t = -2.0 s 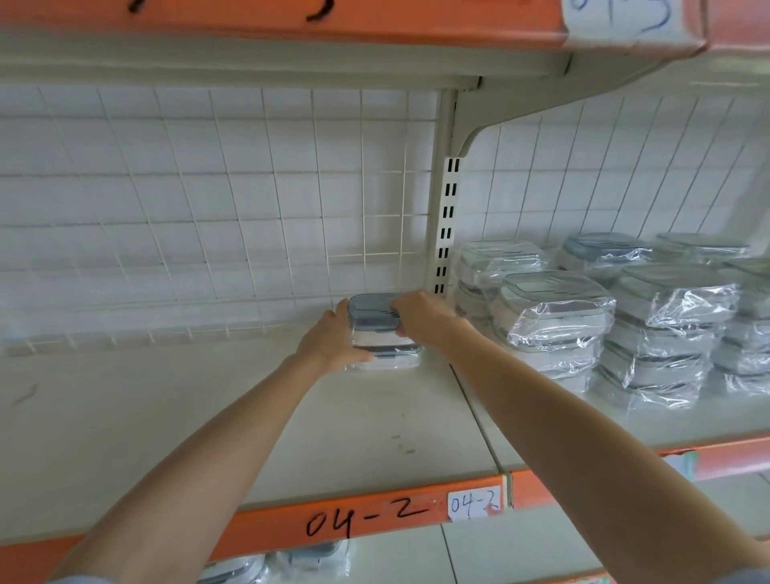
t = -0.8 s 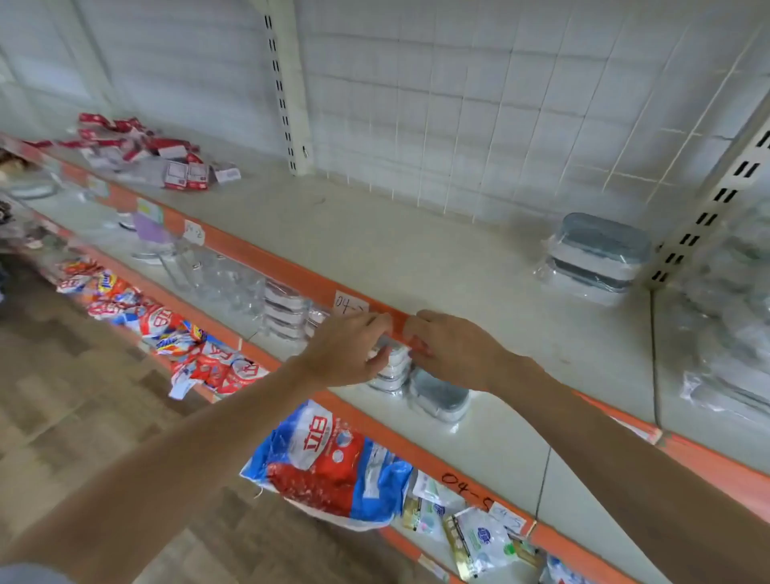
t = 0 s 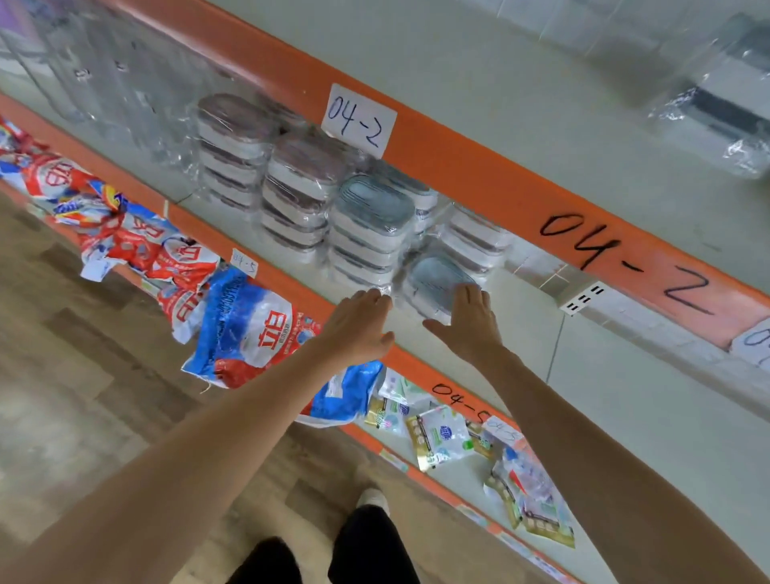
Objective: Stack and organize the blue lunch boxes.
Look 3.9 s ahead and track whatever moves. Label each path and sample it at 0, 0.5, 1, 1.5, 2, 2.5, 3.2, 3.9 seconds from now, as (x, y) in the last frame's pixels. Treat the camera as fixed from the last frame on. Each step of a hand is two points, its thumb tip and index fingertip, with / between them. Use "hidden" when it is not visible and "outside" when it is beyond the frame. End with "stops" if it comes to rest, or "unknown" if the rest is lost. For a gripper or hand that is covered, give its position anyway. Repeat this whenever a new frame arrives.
blue-lidded lunch box in plastic wrap: (436, 284) (458, 305) (507, 393) (491, 406) (329, 317) (557, 65) (688, 139) (748, 120)
blue-lidded lunch box in plastic wrap: hidden (425, 289) (455, 331) (438, 347) (247, 247) outside (520, 85) (521, 81)
left hand: (395, 326)/(390, 297) (414, 313)/(411, 292) (430, 341)/(460, 296) (415, 370)/(441, 313) (222, 296)/(249, 192) (349, 74)/outside (469, 121)/(512, 40) (490, 108)/(511, 40)
right hand: (425, 318)/(453, 286) (447, 339)/(486, 297) (488, 429)/(528, 389) (477, 448)/(517, 393) (329, 372)/(380, 276) (493, 196)/(594, 63) (647, 232)/(679, 110) (746, 123)/(729, 134)

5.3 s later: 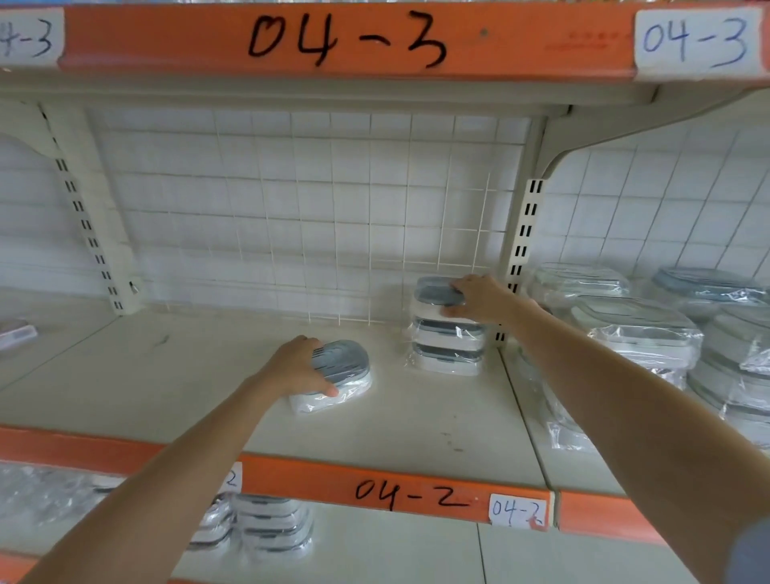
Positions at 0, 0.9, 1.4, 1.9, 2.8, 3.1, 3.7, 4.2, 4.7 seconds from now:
blue-lidded lunch box in plastic wrap: (333, 373) (454, 258) (451, 275) stops
pale purple lunch box in plastic wrap: (350, 480) (350, 480) (350, 480) (350, 480) (350, 480) (350, 480) (350, 480) (370, 488) (387, 542)
left hand: (336, 393)/(326, 357) (392, 296)/(390, 290) (407, 328)/(408, 325) (411, 368)/(408, 366) outside outside/(284, 577) (352, 509)/(340, 487) (360, 510)/(342, 484) (394, 545)/(366, 493)
right hand: (439, 310)/(454, 300) (453, 276)/(460, 232) (450, 289)/(454, 257) (446, 340)/(438, 311) outside outside/(360, 545) (366, 460)/(397, 415) (376, 494)/(399, 441) (395, 566)/(427, 500)

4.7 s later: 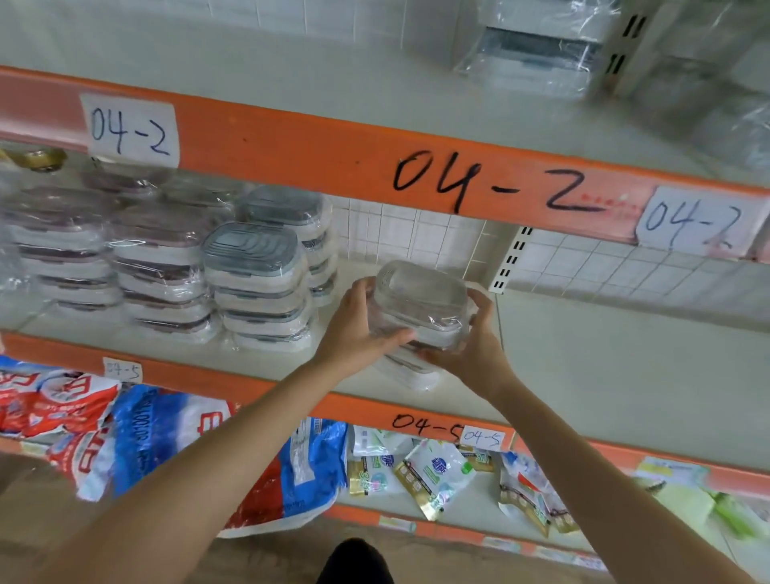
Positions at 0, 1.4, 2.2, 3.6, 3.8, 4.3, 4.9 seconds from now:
pale purple lunch box in plastic wrap: (420, 305) (533, 390) (418, 56) (583, 83) stops
pale purple lunch box in plastic wrap: (409, 353) (420, 352) (131, 156) (526, 43) (528, 62) (540, 76) (554, 67)
left hand: (415, 332)/(380, 280) (402, 386)/(411, 309) (117, 226)/(30, 27) (519, 8)/outside (516, 68)/outside (524, 87)/outside (529, 84)/outside
right hand: (414, 355)/(459, 292) (514, 439)/(563, 393) (415, 244)/(504, 101) (566, 6)/outside (572, 33)/outside (582, 58)/outside (594, 49)/outside

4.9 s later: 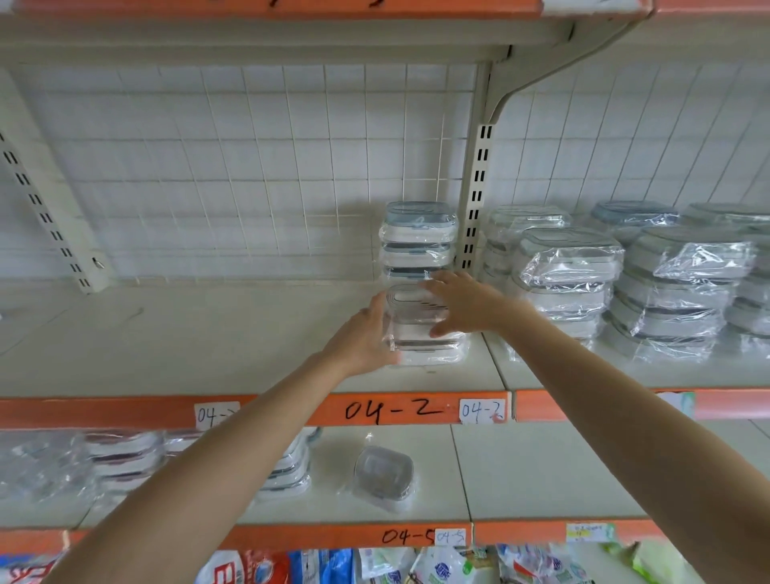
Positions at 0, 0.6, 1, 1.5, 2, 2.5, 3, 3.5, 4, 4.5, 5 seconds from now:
pale purple lunch box in plastic wrap: (385, 472) (385, 472) (385, 472) (390, 482) (470, 549) (450, 558) (386, 557) (411, 363) (423, 289) stops
pale purple lunch box in plastic wrap: hidden hidden hidden hidden (390, 476) (386, 503) (300, 556) (293, 371) (325, 274) (429, 256) (425, 257)
left hand: (401, 353)/(394, 297) (333, 495)/(339, 459) (340, 542)/(338, 507) (363, 528)/(353, 506) (380, 502)/(397, 451) (388, 533)/(386, 470) outside/(304, 497) (307, 406)/(293, 317) (338, 289)/(320, 238) (451, 267)/(441, 224) (407, 301)/(380, 239)
right hand: (425, 334)/(417, 278) (391, 499)/(379, 461) (385, 534)/(395, 483) (396, 523)/(416, 476) outside/(494, 539) outside/(473, 539) outside/(408, 514) (427, 412)/(431, 331) (430, 305)/(426, 266) (465, 242)/(456, 212) (425, 270)/(424, 226)

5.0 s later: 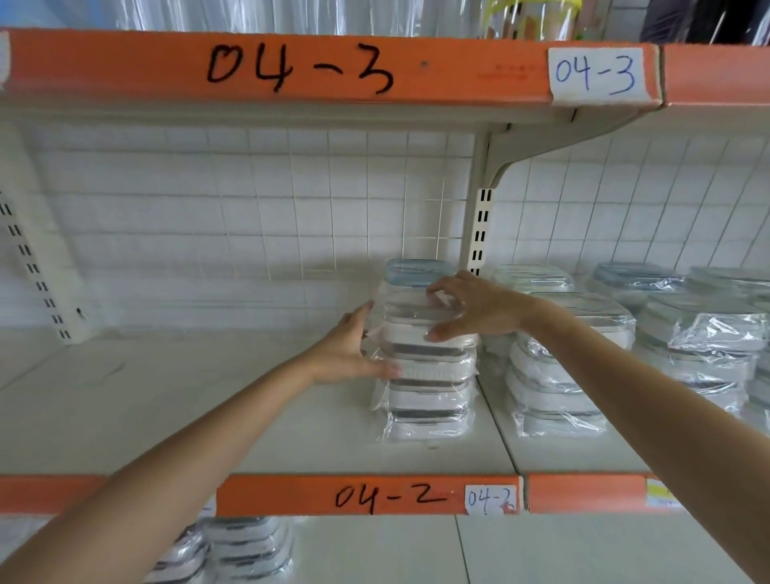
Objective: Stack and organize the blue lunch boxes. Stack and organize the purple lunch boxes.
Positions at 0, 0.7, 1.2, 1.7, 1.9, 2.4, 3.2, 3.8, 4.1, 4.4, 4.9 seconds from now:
blue-lidded lunch box in plastic wrap: (244, 511) (244, 511) (244, 511) (244, 511) (244, 511) (244, 511) (253, 546) outside outside outside (212, 496)
blue-lidded lunch box in plastic wrap: (246, 541) (246, 541) (246, 541) (246, 541) (246, 541) (246, 541) (246, 541) (264, 522) (249, 554) outside (77, 514)
left hand: (407, 371)/(379, 300) (413, 358)/(387, 319) (347, 400)/(337, 361) (140, 572)/(148, 549) outside outside (196, 580)/(200, 552) (257, 558)/(262, 487) outside/(251, 516) outside/(162, 555) (70, 583)/(77, 461)
right hand: (426, 337)/(424, 288) (430, 340)/(424, 289) (367, 356)/(353, 314) (187, 573)/(185, 517) outside outside/(235, 547) outside/(272, 512) outside/(339, 577) outside/(323, 580) outside (221, 558)/(239, 454)

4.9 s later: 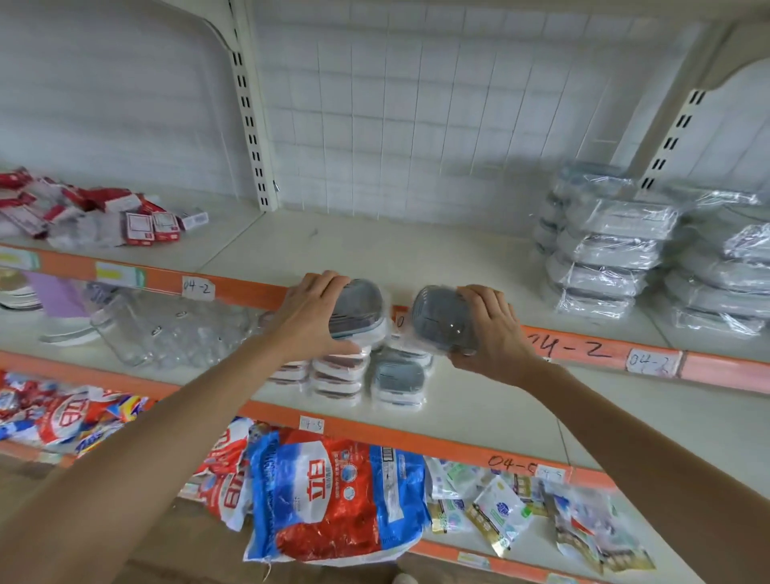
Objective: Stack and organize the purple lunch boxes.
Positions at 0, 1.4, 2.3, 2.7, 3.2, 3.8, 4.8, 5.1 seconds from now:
blue-lidded lunch box in plastic wrap: (440, 319) (469, 252) stops
blue-lidded lunch box in plastic wrap: (357, 312) (387, 243) (466, 227) stops
blue-lidded lunch box in plastic wrap: (398, 378) (398, 378) (398, 378) (398, 378) (398, 378) (397, 377) (459, 437) (457, 437)
left hand: (363, 350)/(350, 280) (383, 261)/(381, 211) (415, 275)/(415, 263) (413, 280)/(406, 275) (384, 394)/(383, 382) (388, 414)/(381, 394) (400, 410)/(403, 372) (398, 427)/(397, 386)
right hand: (451, 357)/(459, 294) (386, 259)/(393, 221) (465, 237)/(474, 211) (447, 270)/(443, 250) (423, 400)/(414, 377) (403, 398)/(407, 360) (455, 460)/(470, 419) (454, 463)/(469, 417)

